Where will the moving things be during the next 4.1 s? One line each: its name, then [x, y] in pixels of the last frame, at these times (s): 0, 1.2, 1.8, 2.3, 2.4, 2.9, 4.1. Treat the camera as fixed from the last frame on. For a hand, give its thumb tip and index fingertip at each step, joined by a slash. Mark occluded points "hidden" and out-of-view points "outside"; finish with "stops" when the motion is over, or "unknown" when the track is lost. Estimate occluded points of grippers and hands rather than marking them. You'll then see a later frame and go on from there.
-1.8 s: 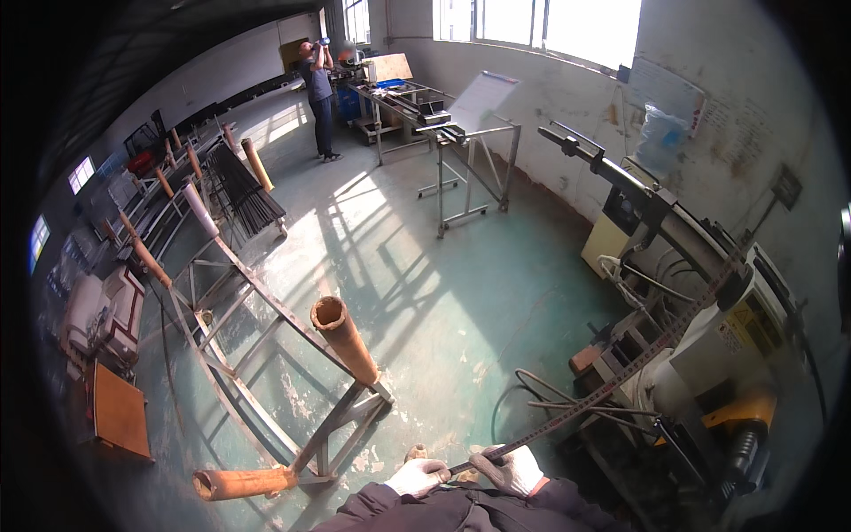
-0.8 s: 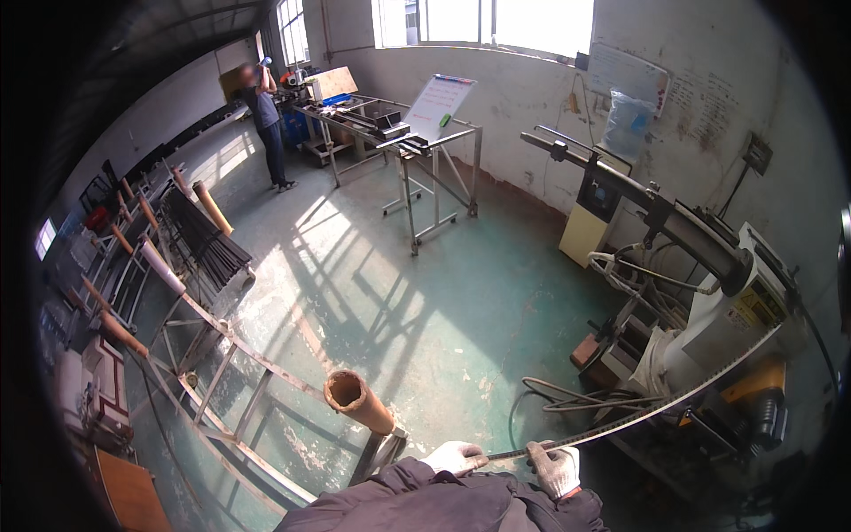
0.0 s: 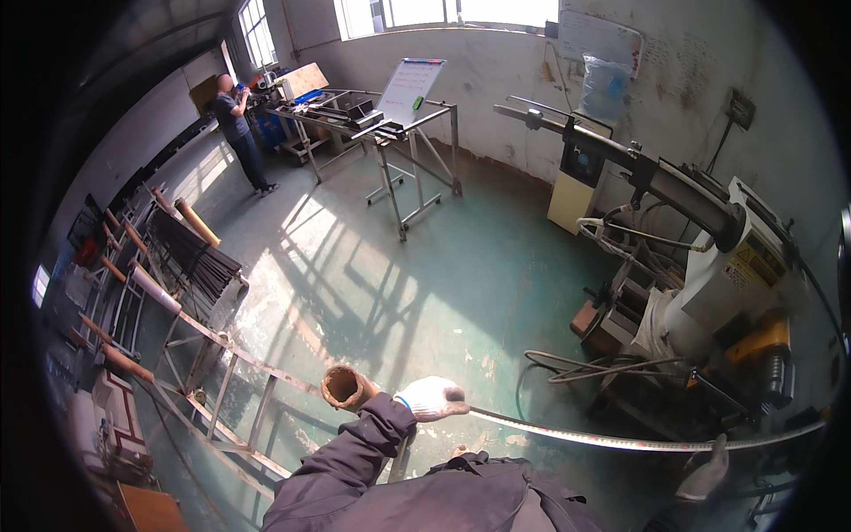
steel tape measure: [558, 434] [587, 442] [588, 447] [586, 447] [585, 447] [579, 446] [581, 438]
left hand: [468, 411]/[459, 401] [520, 413]/[501, 404] [528, 422]/[512, 414] [535, 428]/[517, 421] [534, 429]/[517, 422] [508, 419]/[493, 408] [515, 417]/[502, 407]
right hand: [722, 437]/[711, 443] [661, 453]/[646, 464] [644, 452]/[630, 463] [640, 450]/[627, 462] [641, 448]/[628, 460] [660, 456]/[645, 468] [654, 444]/[641, 456]

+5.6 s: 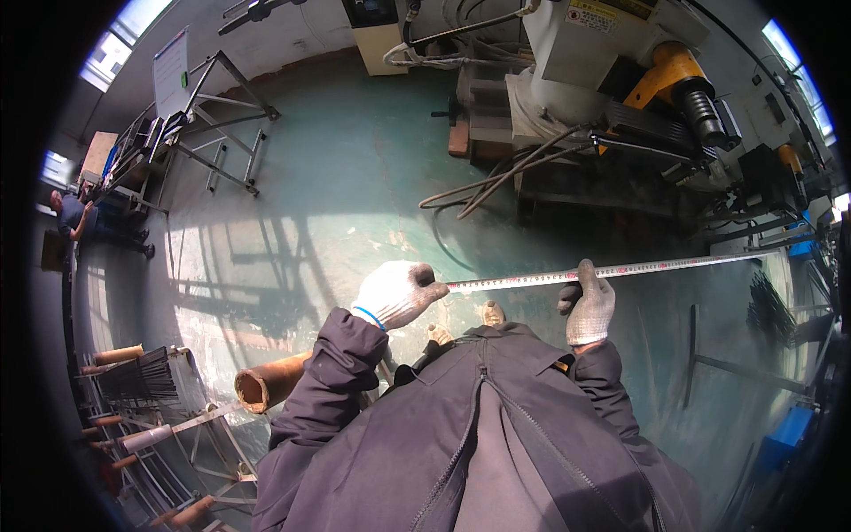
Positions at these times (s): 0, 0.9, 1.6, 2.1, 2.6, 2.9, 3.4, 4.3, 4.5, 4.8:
steel tape measure: [519, 281] [649, 319] [763, 270] [794, 250] [797, 225] [792, 215] [787, 213] [790, 215] [794, 216] [799, 206]
left hand: [445, 289]/[426, 286] [594, 317]/[572, 313] [740, 254]/[731, 249] [784, 239]/[779, 235] [791, 221]/[790, 220] [785, 211]/[787, 210] [781, 208]/[782, 210] [779, 209]/[780, 208] [786, 216]/[788, 213] [794, 209]/[796, 203]
right hand: [587, 258]/[579, 277] [684, 311]/[665, 322] [783, 277]/[774, 281] [805, 258]/[799, 261] [806, 231]/[803, 233] [800, 220]/[797, 223] [793, 214]/[790, 217] [797, 217]/[794, 219] [800, 216]/[797, 220] [804, 206]/[800, 205]

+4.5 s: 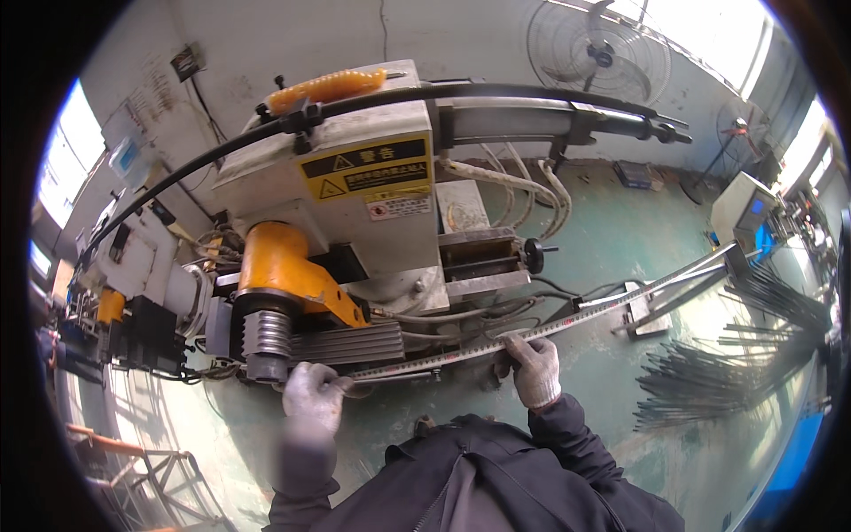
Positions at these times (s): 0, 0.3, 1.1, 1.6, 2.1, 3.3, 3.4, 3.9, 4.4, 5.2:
steel tape measure: [432, 360] [425, 336] [414, 334] hidden hidden hidden hidden hidden hidden hidden
L-shaped hex key: [395, 74] [395, 74] [395, 74] hidden hidden [750, 317] [754, 310] [735, 255] [712, 267] [713, 271]
left hand: [346, 382]/[333, 378] [378, 358]/[367, 344] [376, 347]/[365, 330] [372, 347]/[363, 324] [369, 339]/[350, 327] [707, 301]/[694, 298] [718, 289]/[705, 286] [739, 270]/[713, 263] [738, 276]/[719, 266] [739, 276]/[724, 265]
right hand: [508, 336]/[497, 351] [479, 315]/[467, 317] [490, 267]/[485, 281] [372, 101]/[373, 89] [387, 73]/[388, 62] [758, 328]/[757, 320] [762, 318]/[760, 312] [744, 251]/[741, 251] [717, 257]/[712, 261] [723, 267]/[718, 266]

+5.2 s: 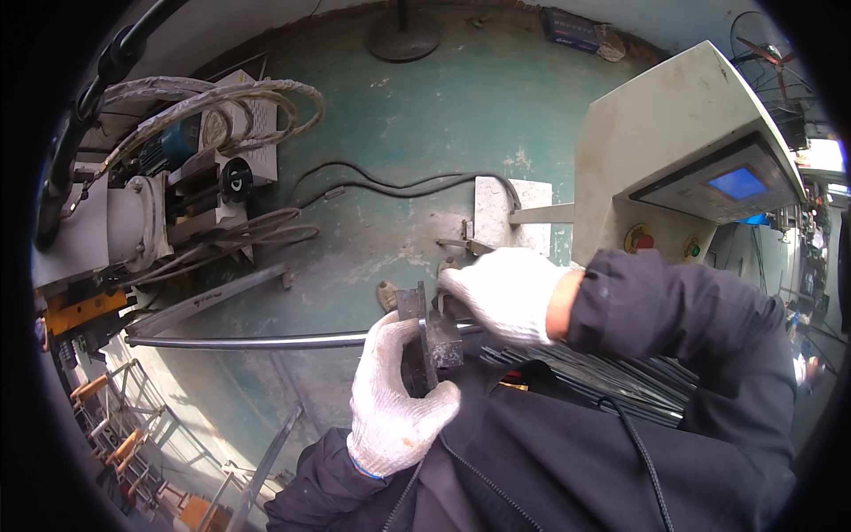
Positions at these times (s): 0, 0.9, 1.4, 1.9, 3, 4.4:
L-shaped hex key: [440, 301] [455, 288] [446, 299] [396, 293] [368, 285] hidden
dark metal stop block: [425, 339] [427, 337] [423, 332] [374, 341] [329, 347] [319, 365]
left hand: [446, 388]/[423, 328] [440, 380]/[425, 333] [438, 379]/[425, 328] [382, 390]/[366, 333] [338, 388]/[324, 327] [118, 382]/[105, 376]
right hand: [468, 310]/[471, 292] [467, 295]/[475, 283] [419, 290]/[410, 275] [387, 287]/[378, 276] [365, 285]/[375, 273] [167, 369]/[167, 363]

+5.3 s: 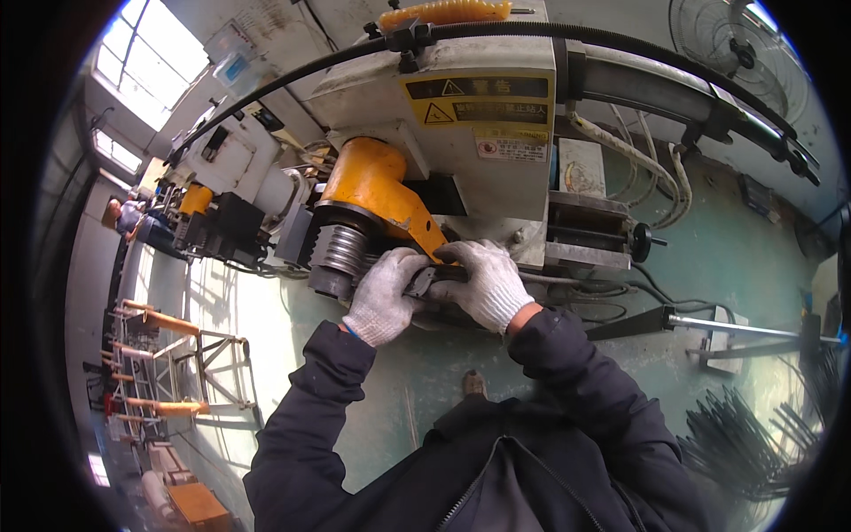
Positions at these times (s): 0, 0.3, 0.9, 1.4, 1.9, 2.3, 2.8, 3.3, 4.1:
steel tape measure: [423, 282] [446, 305] [612, 357] [586, 350] [601, 343] [546, 326] [537, 317] [540, 315] [535, 320]
left hand: [418, 301]/[426, 264] [452, 333]/[448, 288] [436, 330]/[434, 322] [420, 330]/[416, 324] [368, 306]/[362, 303] [380, 299]/[368, 294] [385, 296]/[369, 293] [387, 296]/[370, 293] [380, 302]/[367, 297]
right hand: [439, 287]/[444, 257] [450, 320]/[464, 287] [751, 370]/[745, 360] [679, 354]/[673, 353] [735, 349]/[733, 344] [749, 347]/[742, 342] [753, 345]/[744, 339] [752, 341]/[744, 333] [754, 339]/[749, 332]

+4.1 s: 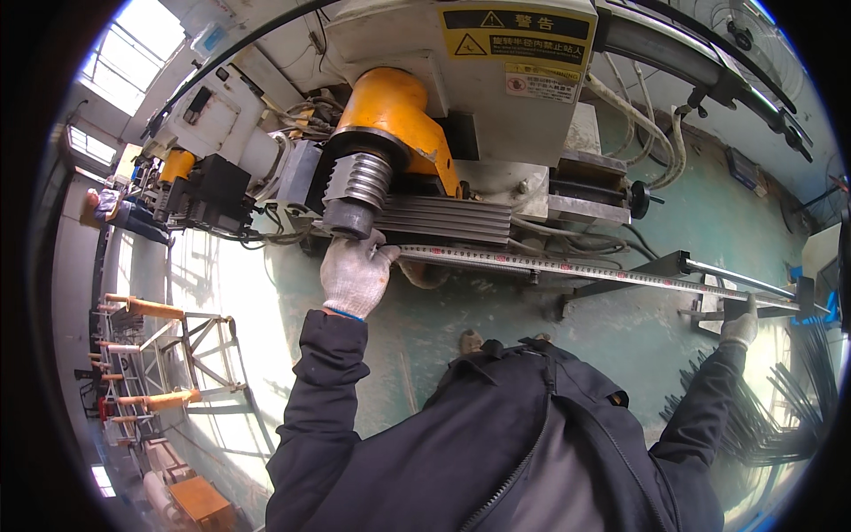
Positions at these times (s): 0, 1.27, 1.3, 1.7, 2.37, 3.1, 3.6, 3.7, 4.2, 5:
steel tape measure: [552, 266] [541, 253] [541, 253] [543, 254] [539, 254] [570, 263] [620, 270] [620, 269] [571, 261] [552, 256]
left hand: [393, 249]/[378, 244] [362, 236]/[338, 228] [362, 235]/[339, 229] [359, 233]/[341, 232] [355, 232]/[339, 232] [355, 240]/[335, 228] [344, 230]/[322, 224] [345, 228]/[324, 221] [356, 234]/[332, 227] [358, 235]/[335, 229]

